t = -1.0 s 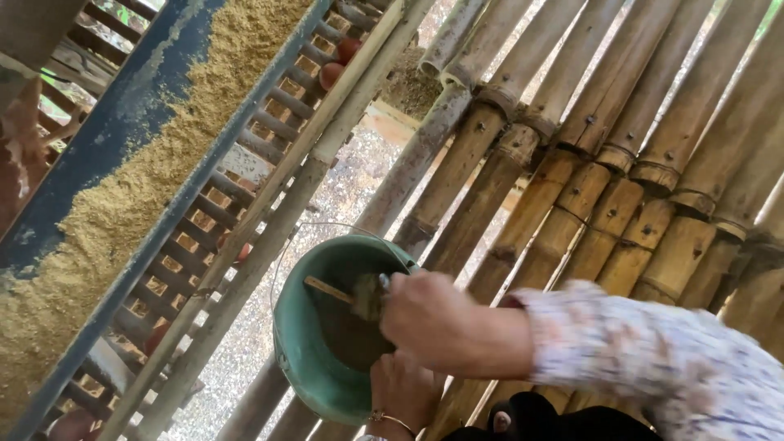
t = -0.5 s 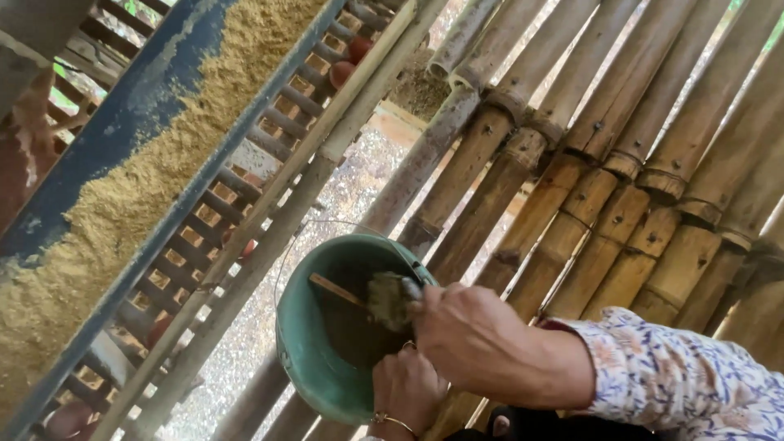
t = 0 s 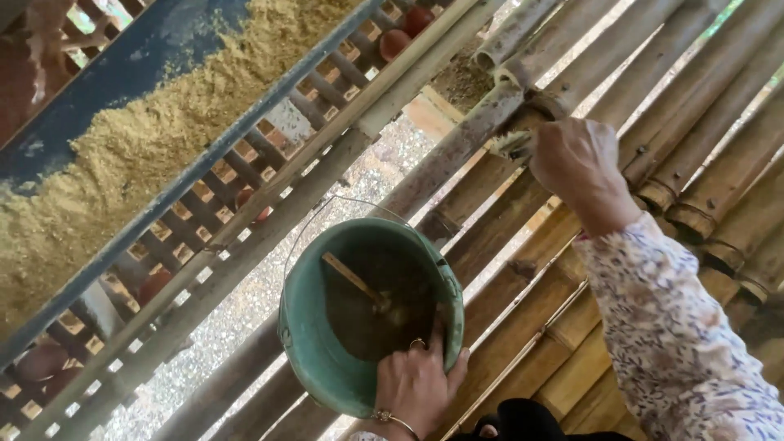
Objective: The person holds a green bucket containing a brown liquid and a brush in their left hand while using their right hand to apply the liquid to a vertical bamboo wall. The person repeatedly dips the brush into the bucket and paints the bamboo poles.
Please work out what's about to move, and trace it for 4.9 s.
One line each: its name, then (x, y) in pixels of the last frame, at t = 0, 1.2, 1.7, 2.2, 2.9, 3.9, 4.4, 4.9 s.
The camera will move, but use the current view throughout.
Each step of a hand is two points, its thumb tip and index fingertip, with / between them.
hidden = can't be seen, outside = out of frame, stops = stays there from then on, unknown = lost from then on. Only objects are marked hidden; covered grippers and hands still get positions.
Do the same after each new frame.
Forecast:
green plastic bucket: (371, 316) (371, 317) (350, 341) (317, 383) (302, 391) (301, 399) stops
paint brush: (519, 146) (472, 201) (474, 212) (502, 214) (475, 244) (511, 197) (475, 243) (436, 285)
left hand: (468, 353)/(440, 307) (471, 285)/(446, 230) (438, 299)/(406, 257) (400, 329)/(372, 288) (379, 349)/(360, 312) stops
right hand: (563, 151)/(553, 170) (500, 205)/(502, 214) (509, 232)/(509, 243) (515, 240)/(511, 237) (501, 262)/(484, 253) (527, 235)/(513, 220) (492, 275)/(482, 258) (484, 307)/(480, 319)

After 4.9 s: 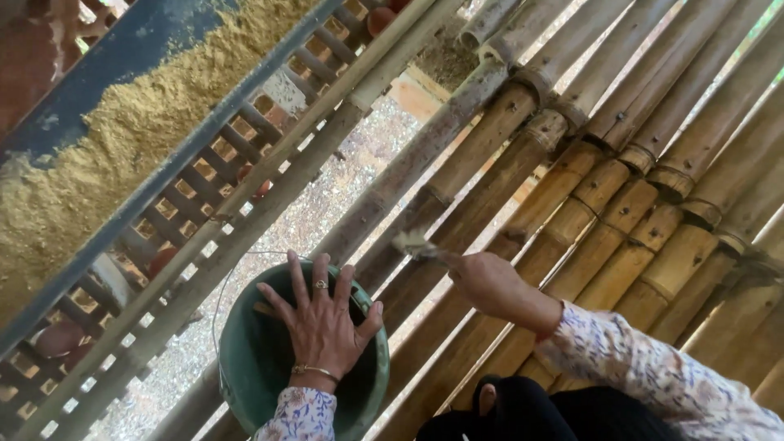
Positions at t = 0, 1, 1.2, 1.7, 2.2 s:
green plastic bucket: (304, 353) (305, 342) (323, 321) (377, 274) (371, 281)
paint brush: (429, 251) (533, 153) (518, 147) (535, 151) (413, 225)
left hand: (377, 303)/(355, 271) (384, 318)/(337, 284) (408, 319)/(368, 272) (457, 305)/(443, 249) (457, 314)/(447, 307)
right hand: (475, 269)/(472, 280) (557, 179)/(547, 184) (545, 154)/(542, 171) (565, 172)/(535, 163) (428, 265)/(436, 274)

